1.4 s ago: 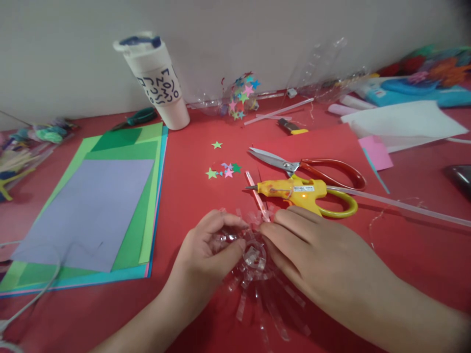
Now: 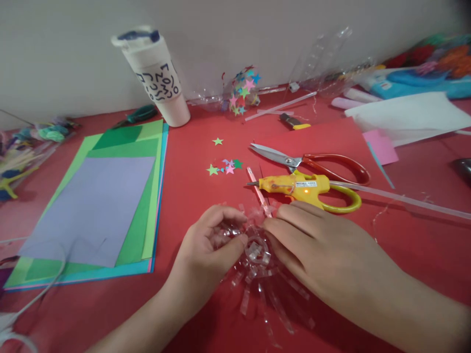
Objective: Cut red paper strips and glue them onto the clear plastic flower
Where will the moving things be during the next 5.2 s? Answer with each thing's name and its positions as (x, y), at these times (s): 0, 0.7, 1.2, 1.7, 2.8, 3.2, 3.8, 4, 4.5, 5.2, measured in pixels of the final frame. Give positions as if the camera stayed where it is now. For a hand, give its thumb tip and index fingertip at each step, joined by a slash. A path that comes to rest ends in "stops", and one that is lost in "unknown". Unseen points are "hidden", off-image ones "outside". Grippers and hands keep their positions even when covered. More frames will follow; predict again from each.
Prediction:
clear plastic bottle flower: (256, 254) (256, 254) (254, 253) (249, 253) (249, 266) (248, 267) (247, 266) (247, 264) (249, 274) (251, 264)
left hand: (247, 235)/(246, 225) (242, 237)/(254, 229) (245, 236)/(252, 226) (230, 214)/(245, 223) (225, 211)/(230, 205) (220, 221)/(222, 222) (245, 222)/(250, 215) (242, 219)/(244, 215) (220, 245)/(214, 218) (222, 237)/(237, 215)
right hand: (283, 235)/(275, 249) (286, 238)/(279, 254) (279, 232)/(274, 248) (293, 226)/(275, 225) (316, 253)/(321, 254) (300, 230)/(305, 244) (293, 230)/(292, 234) (287, 231)/(285, 233) (300, 248)/(288, 250) (262, 236)/(260, 239)

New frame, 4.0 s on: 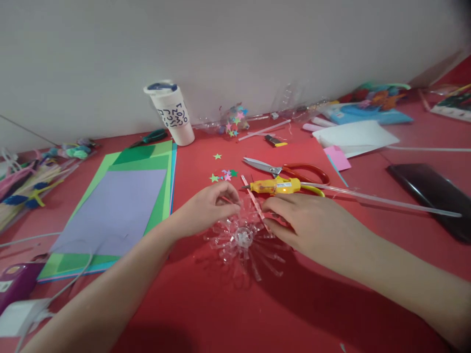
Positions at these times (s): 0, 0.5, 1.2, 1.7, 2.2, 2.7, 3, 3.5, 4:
left hand: (238, 207)/(240, 205) (224, 221)/(219, 207) (225, 221)/(235, 203) (230, 219)/(236, 219) (235, 214)/(238, 217) (232, 215)/(237, 220) (233, 216)/(238, 223) stops
right hand: (270, 215)/(269, 218) (273, 216)/(269, 223) (252, 219)/(252, 223) (249, 220)/(249, 224) (251, 220)/(248, 224) (253, 219)/(251, 226) (253, 221)/(254, 228) stops

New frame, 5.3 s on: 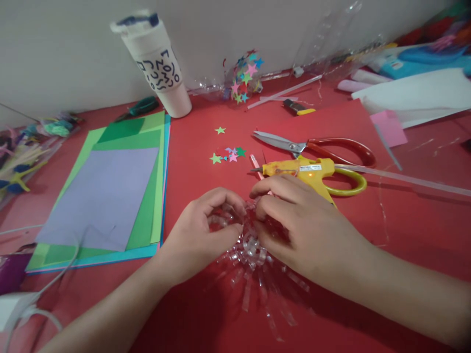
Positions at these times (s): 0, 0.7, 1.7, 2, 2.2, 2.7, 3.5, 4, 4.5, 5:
left hand: (235, 226)/(246, 218) (236, 228)/(247, 224) (232, 232)/(249, 224) (231, 230)/(246, 227) (230, 228)/(246, 229) (234, 231)/(244, 230) (232, 232)/(244, 232) (230, 233)/(242, 231) (231, 233)/(241, 234) (230, 232)/(239, 237)
right hand: (260, 220)/(264, 226) (259, 221)/(261, 225) (262, 223)/(257, 226) (259, 225)/(255, 226) stops

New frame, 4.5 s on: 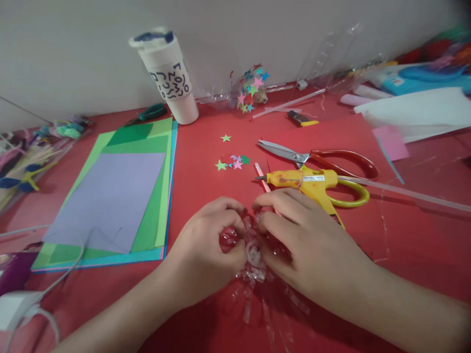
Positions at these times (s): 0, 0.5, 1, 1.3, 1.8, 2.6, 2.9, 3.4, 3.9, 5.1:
clear plastic bottle flower: (254, 257) (255, 257) (254, 256) (255, 257) (254, 257) (262, 258) (261, 259) (262, 271) (257, 260) (263, 259)
left hand: (236, 240)/(246, 242) (235, 239)/(244, 244) (235, 239)/(242, 245) (236, 239)/(243, 243) (241, 240)/(243, 243) (238, 203)/(241, 217) (257, 208)/(266, 206) (256, 219)/(264, 214) (236, 253)/(266, 219) (252, 245)/(267, 215)
right hand: (261, 235)/(262, 238) (262, 234)/(261, 236) (261, 233)/(260, 236) (262, 234)/(259, 236) (261, 234)/(260, 238) (298, 217)/(292, 228) (303, 220)/(295, 222) (282, 243)/(278, 260) (267, 253)/(266, 257) (269, 248)/(265, 254)

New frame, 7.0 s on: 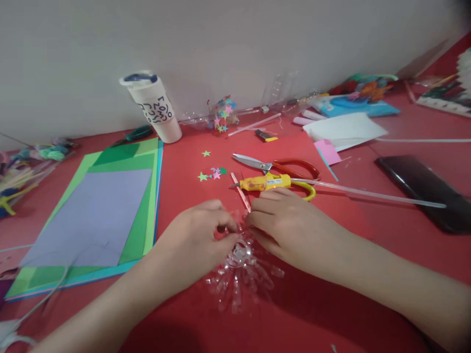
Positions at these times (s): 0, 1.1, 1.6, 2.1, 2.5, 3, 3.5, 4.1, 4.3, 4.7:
clear plastic bottle flower: (241, 257) (238, 256) (237, 256) (228, 244) (229, 244) (231, 245) (232, 245) (233, 247) (232, 248) (230, 252)
left hand: (231, 233)/(236, 243) (225, 217)/(220, 220) (226, 225)/(231, 231) (207, 228)/(210, 220) (223, 217)/(232, 219) (223, 222)/(226, 229) (221, 218)/(225, 227) (221, 222)/(222, 228) (223, 222)/(220, 230) (226, 224)/(234, 197)
right hand: (254, 225)/(254, 232) (250, 232)/(255, 241) (268, 230)/(256, 206) (243, 199)/(236, 194) (255, 224)/(252, 233) (247, 215)/(250, 221) (244, 212)/(245, 219) (243, 218)/(254, 227) (250, 223)/(252, 224) (254, 227)/(250, 235)

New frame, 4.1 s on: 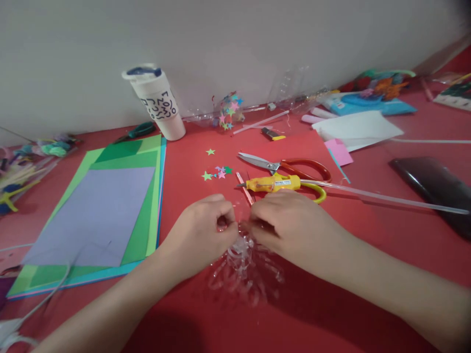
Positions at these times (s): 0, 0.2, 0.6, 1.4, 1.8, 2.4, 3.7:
clear plastic bottle flower: (240, 251) (239, 252) (237, 256) (230, 250) (220, 238) (220, 243) (226, 244)
left hand: (227, 224)/(228, 231) (229, 225)/(226, 233) (233, 227)/(241, 199) (232, 221)/(227, 225) (218, 213)/(209, 215) (218, 217)/(211, 219) (216, 220)/(215, 223)
right hand: (250, 221)/(262, 230) (258, 226)/(260, 227) (262, 230)/(258, 239) (281, 214)/(276, 215) (282, 212)/(261, 201) unknown

